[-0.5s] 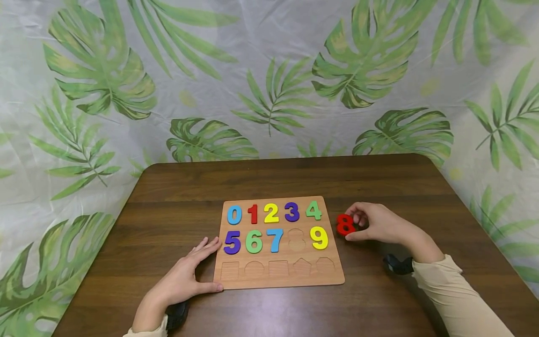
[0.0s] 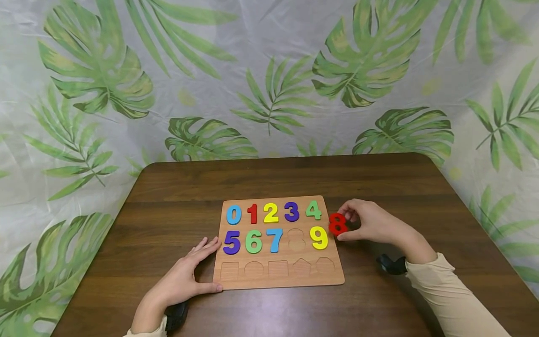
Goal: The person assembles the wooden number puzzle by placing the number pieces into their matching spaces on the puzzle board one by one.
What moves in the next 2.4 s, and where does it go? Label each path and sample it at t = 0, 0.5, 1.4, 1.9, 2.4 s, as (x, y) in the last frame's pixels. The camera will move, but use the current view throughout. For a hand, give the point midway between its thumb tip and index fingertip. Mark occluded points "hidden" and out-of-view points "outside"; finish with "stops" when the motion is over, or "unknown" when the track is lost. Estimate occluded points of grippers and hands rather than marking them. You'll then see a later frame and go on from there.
red wooden number 8 piece: (338, 224) (325, 225) (300, 238) (298, 239) hidden
right hand: (341, 227) (328, 228) (304, 239) (302, 240) unknown

